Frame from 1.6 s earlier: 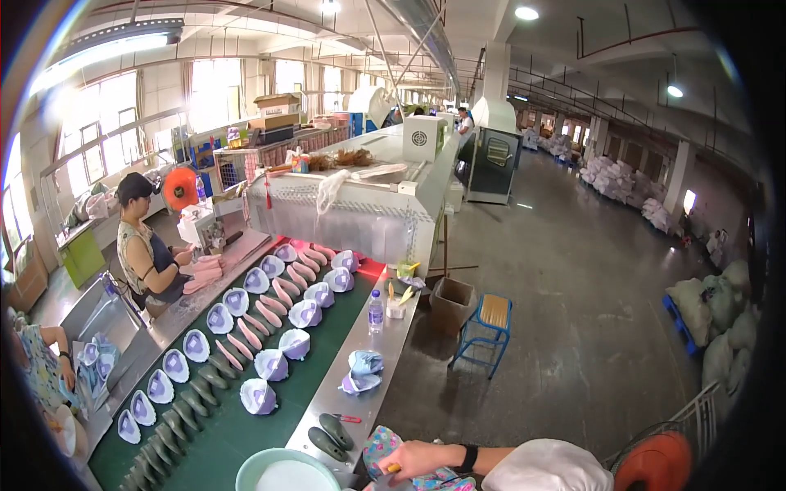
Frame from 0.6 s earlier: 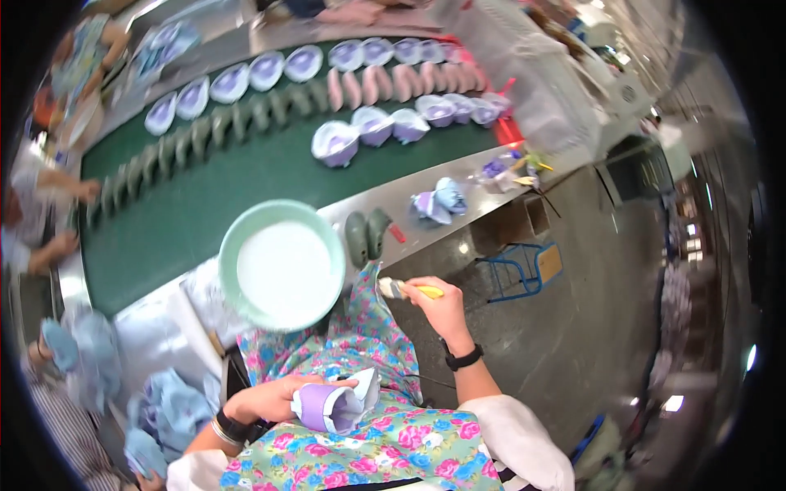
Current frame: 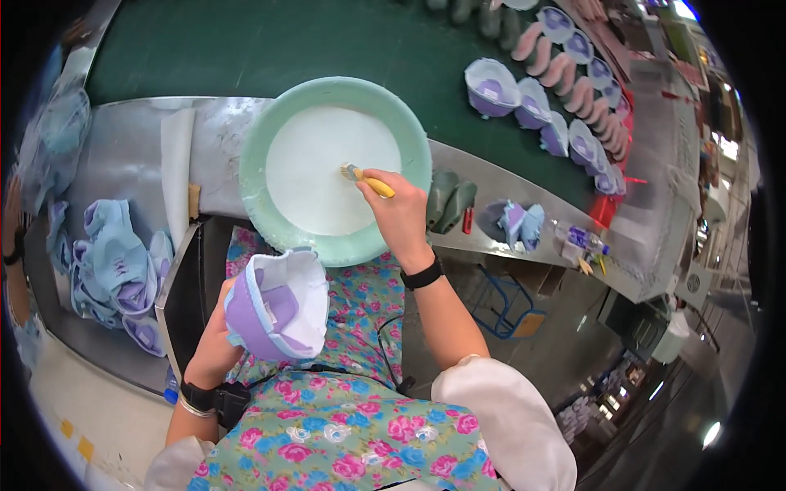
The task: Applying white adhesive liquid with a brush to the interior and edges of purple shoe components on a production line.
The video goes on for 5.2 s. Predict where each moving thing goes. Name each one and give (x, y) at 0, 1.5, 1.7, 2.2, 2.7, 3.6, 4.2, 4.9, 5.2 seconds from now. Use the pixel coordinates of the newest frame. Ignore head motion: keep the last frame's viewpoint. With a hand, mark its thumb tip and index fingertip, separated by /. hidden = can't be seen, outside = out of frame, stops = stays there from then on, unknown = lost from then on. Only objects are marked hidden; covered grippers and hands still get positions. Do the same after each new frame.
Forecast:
yellow-handled brush: (368, 182) (459, 246) (379, 335) (554, 271) (543, 239) (394, 223) (382, 382) (381, 200) (354, 173)
purple and blue shoe upper: (278, 306) (277, 235) (327, 299) (473, 167) (487, 77) stops
purple and blue shoe upper: hidden hidden hidden hidden hidden (84, 203) (314, 231) (234, 356) (247, 263)
left hand: (259, 321)/(255, 273) (244, 210)/(269, 195) (309, 232)/(347, 232) (422, 154)/(432, 152) (441, 125)/(439, 122) (86, 206)/(78, 187) (269, 189)/(292, 111) (220, 351)/(238, 322) (218, 273)/(224, 245)
right hand: (364, 186)/(371, 175) (446, 248)/(453, 239) (391, 341)/(389, 322) (559, 261)/(554, 270) (553, 232)/(550, 237) (371, 216)/(375, 205) (312, 390)/(321, 355) (371, 197)/(379, 197) (347, 176)/(353, 168)

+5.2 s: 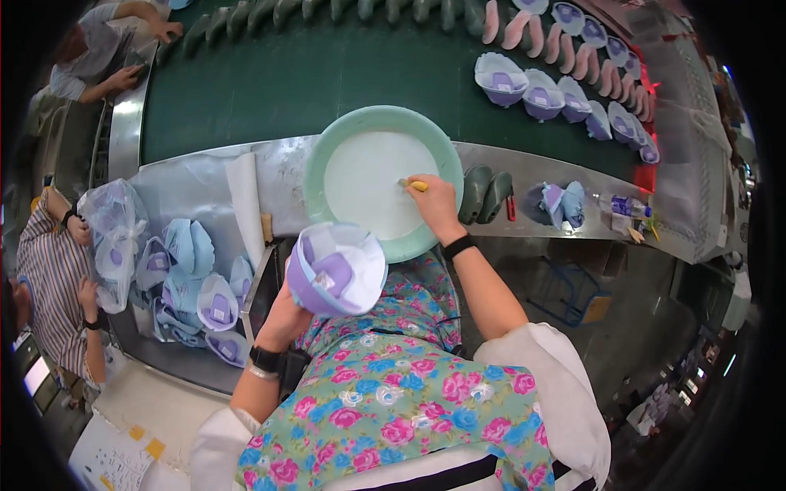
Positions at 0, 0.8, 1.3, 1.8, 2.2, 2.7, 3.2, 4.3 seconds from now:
yellow-handled brush: (414, 185) (430, 227) (405, 228) (483, 252) (571, 217) (572, 206) (506, 222) (378, 336)
purple and blue shoe upper: (336, 269) (340, 197) (334, 246) (392, 275) (449, 73) (490, 74) stops
purple and blue shoe upper: hidden hidden hidden hidden hidden (213, 196) (181, 244) (361, 315)
left hand: (311, 281)/(313, 258) (316, 223)/(313, 189) (309, 226)/(333, 225) (379, 237)/(392, 242) (433, 87)/(427, 70) (447, 138)/(447, 132) (212, 262)/(189, 233) (276, 206)/(293, 167)
right hand: (408, 189)/(412, 181) (422, 218)/(427, 227) (408, 225)/(409, 217) (485, 237)/(487, 249) (580, 212)/(576, 218) (584, 194)/(579, 203) (512, 192)/(499, 202) (350, 331)/(350, 319)

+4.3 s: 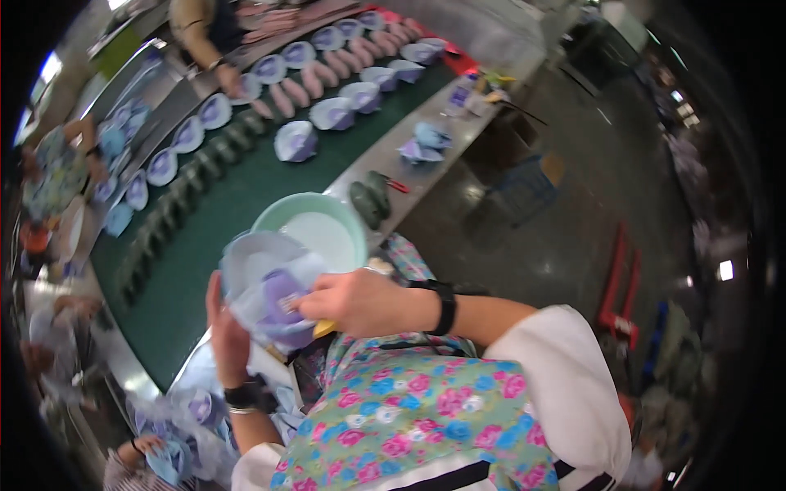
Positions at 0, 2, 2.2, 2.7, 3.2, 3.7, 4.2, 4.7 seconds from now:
yellow-handled brush: (338, 317) (308, 237) (314, 252) (289, 265) (380, 184) (406, 139) (372, 135) (282, 242)
purple and blue shoe upper: (273, 288) (274, 290) (265, 288) (294, 314) (347, 247) (259, 172) (285, 156) (285, 156)
left hand: (236, 317)/(225, 289) (279, 320)/(270, 307) (271, 323)/(261, 309) (283, 316)/(294, 294) (318, 253)/(326, 248) (275, 177)/(266, 179) (263, 413)/(250, 408) (250, 430)/(244, 421)
right hand: (321, 331)/(308, 321) (300, 240)/(309, 239) (301, 255)/(313, 255) (294, 268)/(285, 263) (372, 174)/(382, 180) (403, 131)/(408, 135) (361, 121)/(366, 133) (265, 242)/(267, 250)

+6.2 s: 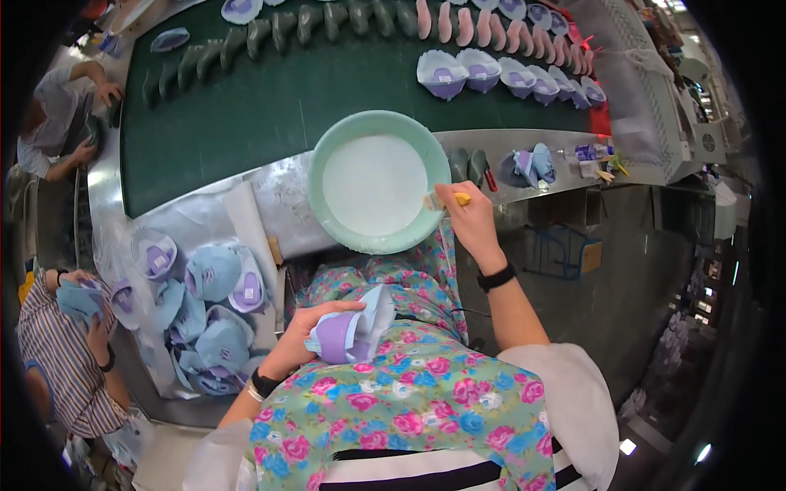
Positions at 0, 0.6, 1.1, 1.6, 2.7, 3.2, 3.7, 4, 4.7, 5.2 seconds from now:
yellow-handled brush: (447, 199) (412, 172) (435, 181) (437, 180) (546, 177) (550, 146) (457, 173) (318, 263) (395, 289) (458, 177)
purple and blue shoe upper: (351, 329) (355, 239) (368, 209) (345, 225) (394, 69) (441, 73) stops
purple and blue shoe upper: (214, 271) (214, 271) (214, 271) (214, 271) (214, 271) (214, 271) (209, 247) (239, 221) (346, 269) (409, 326)
left hand: (346, 332)/(355, 304) (333, 265)/(328, 246) (356, 237)/(335, 208) (306, 249)/(322, 232) (399, 79)/(381, 74) (303, 173)/(293, 163) (199, 258)/(203, 261) (234, 227)/(261, 207) (349, 287)/(322, 223) (408, 336)/(411, 308)
right hand: (438, 193)/(440, 191) (411, 179)/(409, 169) (430, 179)/(432, 181) (436, 181)/(438, 178) (549, 169)/(548, 175) (550, 124)/(548, 137) (430, 168)/(425, 163) (311, 258)/(288, 244) (388, 311)/(365, 281) (452, 164)/(449, 171)

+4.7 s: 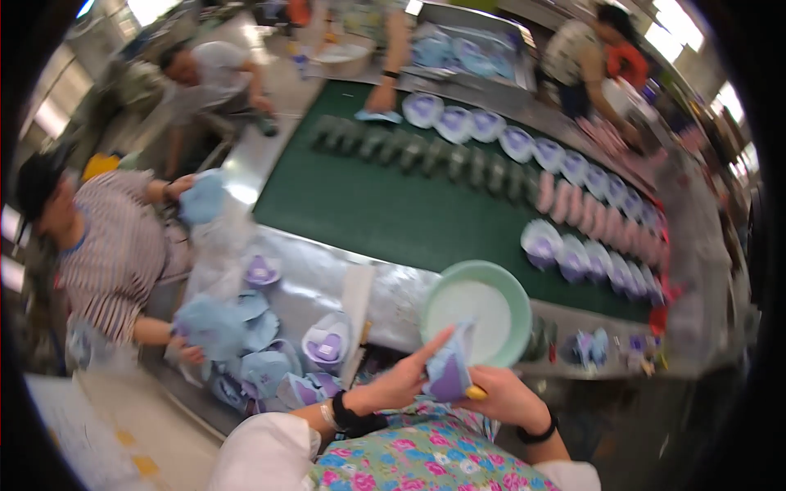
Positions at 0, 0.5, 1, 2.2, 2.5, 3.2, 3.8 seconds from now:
yellow-handled brush: (472, 392) (536, 335) (494, 326) (514, 356) (543, 343) (598, 347) (595, 338)
purple and blue shoe upper: (450, 363) (459, 425) (455, 404) (456, 324) (453, 343) (536, 277) (542, 242)
left hand: (436, 378)/(448, 326) (454, 434)/(463, 416) (435, 413)/(429, 393) (419, 334)/(423, 312) (419, 322)/(431, 322) (512, 277)/(514, 272) (385, 229)/(366, 216)
right hand: (458, 405)/(455, 377) (536, 324)/(531, 330) (493, 328)/(495, 323) (514, 351)/(514, 355) (535, 342)/(536, 339) (600, 340)/(596, 346) (599, 323)/(593, 330)

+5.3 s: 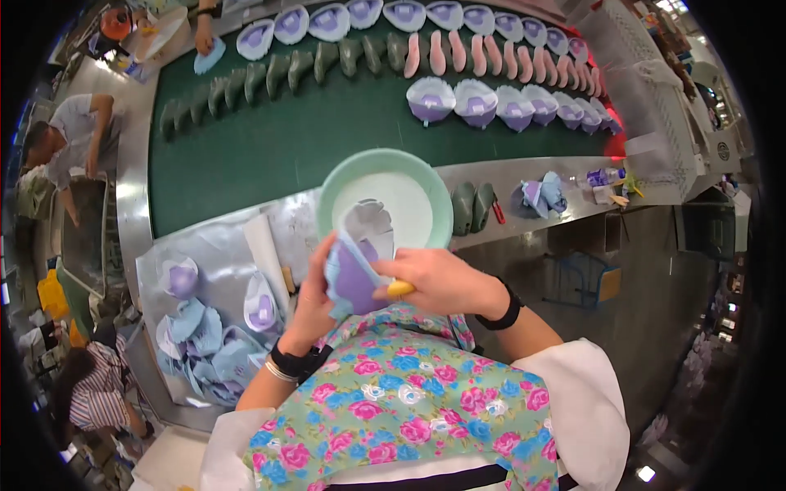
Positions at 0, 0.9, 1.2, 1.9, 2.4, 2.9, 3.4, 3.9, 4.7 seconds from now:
yellow-handled brush: (398, 288) (398, 220) (427, 210) (449, 212) (462, 228) (541, 197) (538, 185) (393, 242) (399, 284)
purple and blue shoe upper: (359, 258) (358, 275) (366, 258) (344, 252) (413, 284) (390, 97) (414, 103) stops
purple and blue shoe upper: (260, 303) (260, 303) (260, 303) (260, 303) (260, 303) (260, 303) (260, 303) (267, 280) (341, 271)
left hand: (356, 292)/(329, 237) (341, 288)/(330, 263) (345, 275)/(332, 242) (308, 257)/(319, 247) (399, 266)/(416, 256) (379, 108)/(364, 99) (291, 233)/(280, 224) (261, 297)/(256, 291) (327, 299)/(307, 250)
right hand: (387, 295)/(381, 274) (402, 224)/(398, 212) (420, 213)/(422, 210) (440, 213)/(445, 211) (456, 230)/(460, 230) (542, 188)/(542, 195) (539, 163)/(536, 176) (371, 248)/(364, 238) (375, 298)/(370, 288)

